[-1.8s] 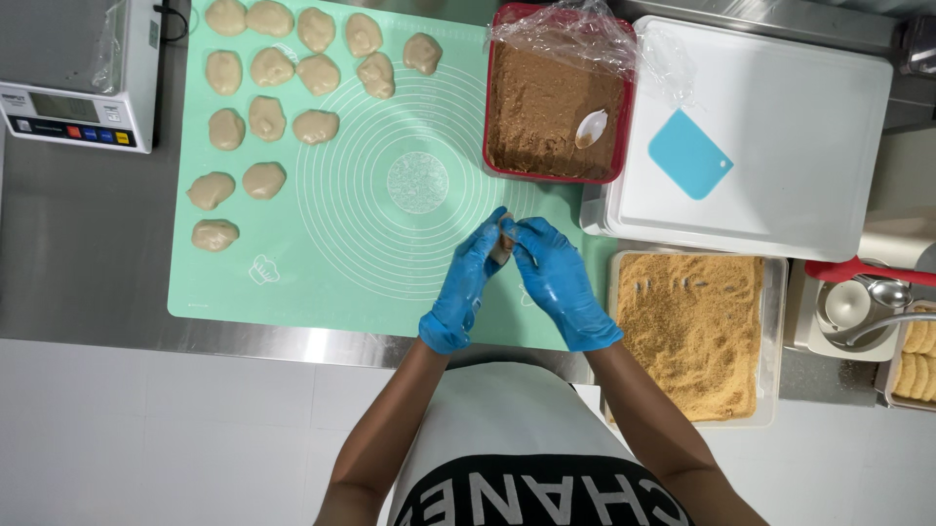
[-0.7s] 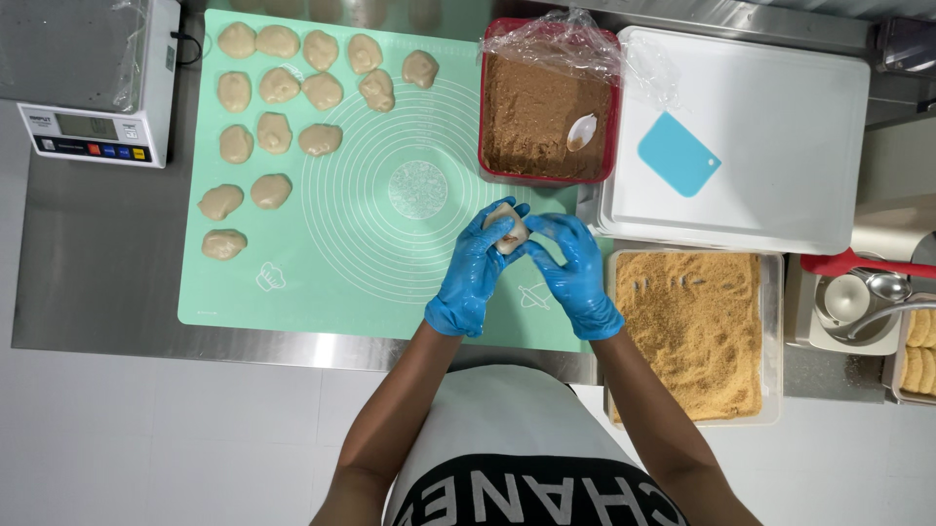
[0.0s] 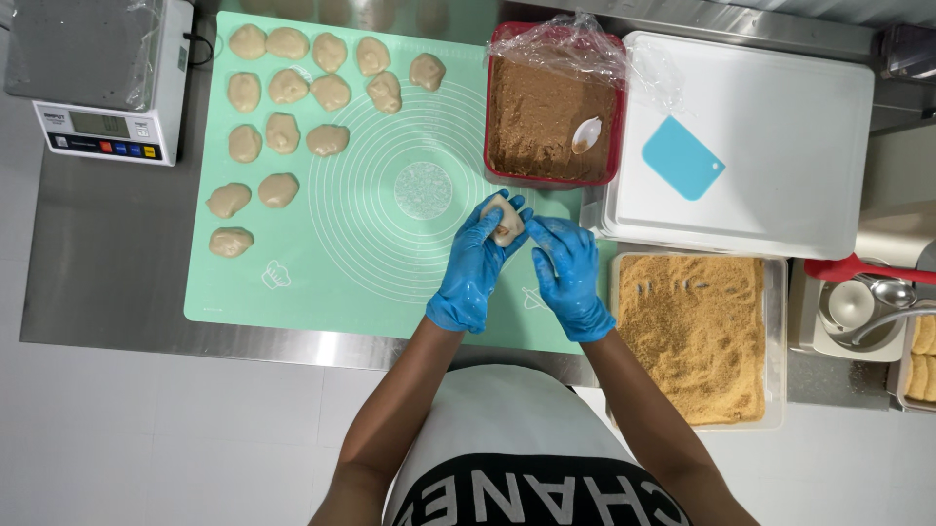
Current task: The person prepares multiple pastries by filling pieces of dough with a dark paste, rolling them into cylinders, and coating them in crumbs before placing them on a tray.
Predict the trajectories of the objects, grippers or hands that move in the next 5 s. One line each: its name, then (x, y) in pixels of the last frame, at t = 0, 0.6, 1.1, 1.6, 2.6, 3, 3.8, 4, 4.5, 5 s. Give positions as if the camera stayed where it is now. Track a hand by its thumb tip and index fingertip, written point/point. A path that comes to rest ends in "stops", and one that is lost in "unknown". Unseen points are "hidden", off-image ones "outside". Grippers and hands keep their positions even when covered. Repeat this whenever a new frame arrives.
filled dough piece: (503, 221) (505, 216) (493, 246) (480, 279) (479, 271) (483, 278) (492, 271) hidden hidden hidden
left hand: (493, 212)/(504, 197) (484, 209)/(505, 204) (492, 262)/(493, 240) (470, 289)/(469, 278) (473, 283)/(479, 257) (471, 286)/(480, 262) (470, 271)/(492, 256) (488, 281)/(514, 273) (488, 274)/(516, 252) (500, 276)/(519, 248)
right hand: (533, 250)/(530, 223) (507, 249)/(516, 216) (502, 263)/(507, 244) (498, 293)/(500, 283) (488, 288)/(494, 261) (492, 289)/(492, 264) (540, 270)/(549, 239) (557, 274)/(566, 246) (577, 304)/(586, 277) (573, 304)/(581, 279)

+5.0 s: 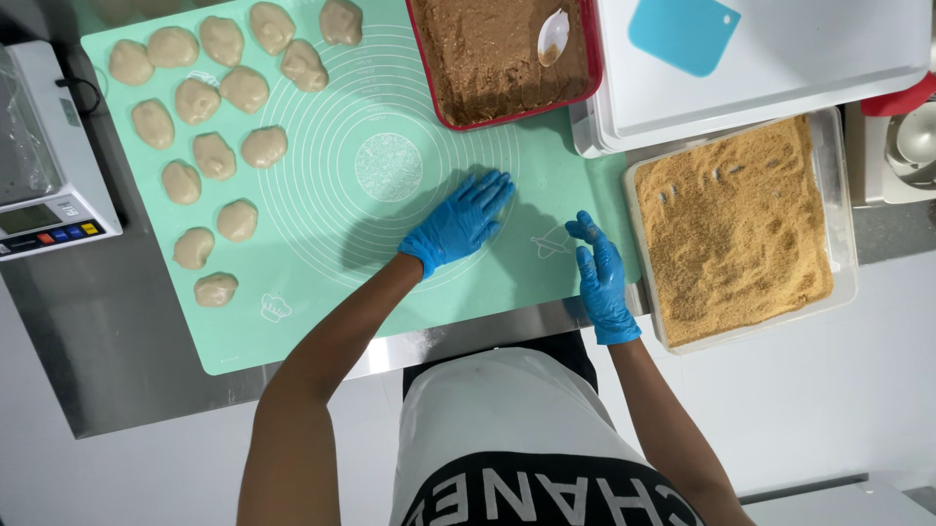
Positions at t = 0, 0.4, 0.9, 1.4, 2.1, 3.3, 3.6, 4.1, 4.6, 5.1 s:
filled dough piece: hidden (485, 188) (480, 169) (473, 186) (513, 238) (498, 206) (497, 213) (515, 231) (493, 222) (526, 226)
left hand: (493, 234)/(506, 197) (493, 210)/(500, 170) (485, 190)/(491, 147) (464, 181)/(474, 163) (512, 242)/(521, 217) (475, 205)/(501, 175) (487, 227)/(488, 182) (522, 248)/(510, 199) (494, 226)/(486, 190) (516, 230)/(528, 199)
right hand: (575, 249)/(581, 216) (570, 250)/(573, 216) (566, 251)/(569, 219) (533, 227)/(536, 189) (545, 237)/(545, 219) (517, 259)/(548, 230) (502, 249)/(529, 226) (538, 249)/(537, 227) (512, 262)/(531, 238) (544, 255)/(548, 243)

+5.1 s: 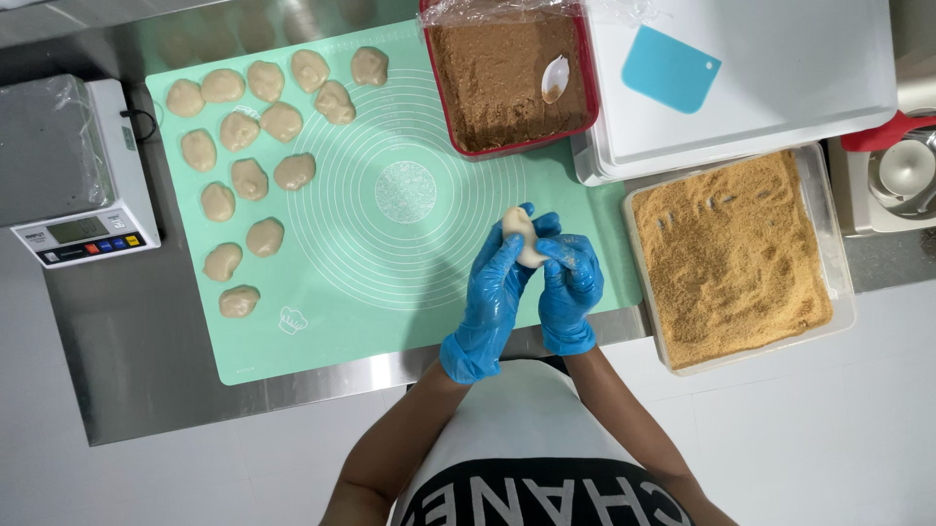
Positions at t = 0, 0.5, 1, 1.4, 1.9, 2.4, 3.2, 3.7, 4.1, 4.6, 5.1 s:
filled dough piece: (522, 237) (499, 226) (505, 247) (498, 259) hidden hidden hidden (501, 235) (508, 239) (537, 225) (708, 275)
left hand: (513, 239)/(526, 214) (491, 230)/(503, 202) (498, 265)/(494, 230) (482, 268)/(492, 244) (513, 280)/(540, 265) (518, 279)/(543, 257) (520, 255)/(542, 231) (481, 216)/(492, 193) (495, 260)/(503, 227) (517, 233)/(523, 216) (691, 288)/(705, 271)
right hand: (538, 262)/(542, 252) (521, 270)/(520, 242) (513, 260)/(515, 236) (530, 268)/(533, 233) (590, 266)/(593, 242) (597, 266)/(596, 242) (590, 266)/(591, 241) (567, 254)/(566, 230) (523, 256)/(520, 217) (565, 235)/(555, 218) (723, 282)/(719, 260)

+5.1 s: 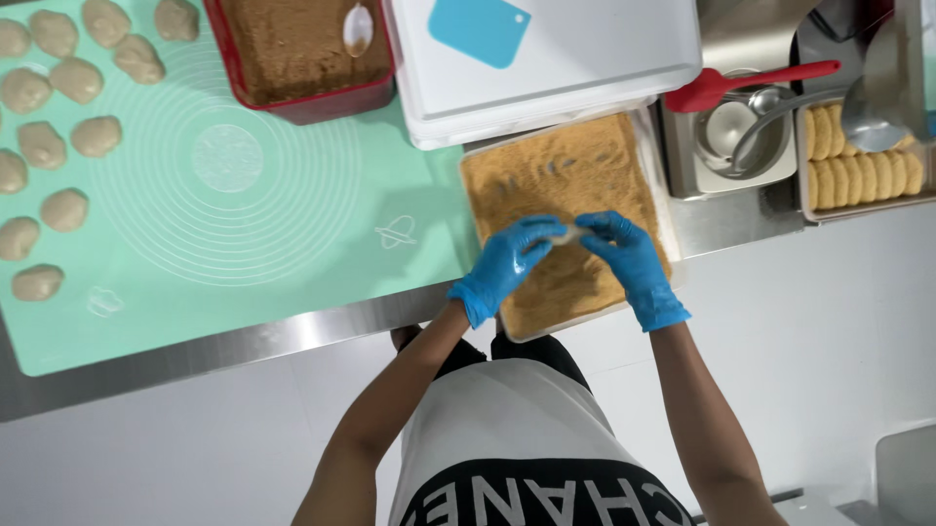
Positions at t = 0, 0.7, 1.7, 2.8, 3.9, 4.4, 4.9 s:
filled dough piece: (566, 234) (576, 252) (573, 247) (572, 237) (785, 258) (867, 197) (873, 196)
left hand: (549, 247)/(560, 229) (561, 224)/(557, 221) (561, 262)/(561, 219) (571, 259)/(561, 228) (782, 252)/(777, 237) (869, 185)/(869, 174) (861, 222)/(863, 184)
right hand: (582, 240)/(578, 220) (580, 224)/(568, 217) (576, 265)/(577, 220) (575, 261)/(572, 224) (810, 259)/(793, 244) (870, 210)/(888, 203) (888, 202)/(898, 184)

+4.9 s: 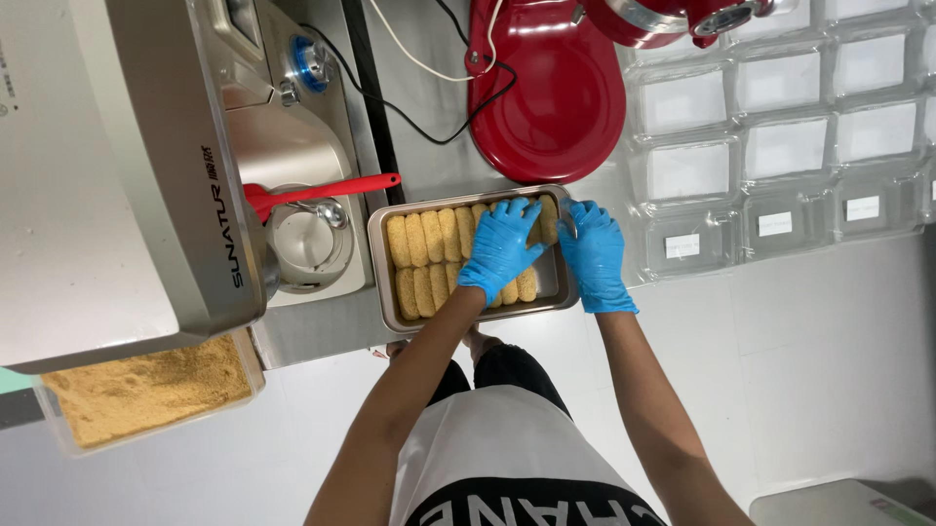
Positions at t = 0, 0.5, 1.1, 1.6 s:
right hand: (557, 225)/(565, 204) (550, 231)/(559, 198) (550, 237)/(559, 201) (541, 246)/(546, 203)

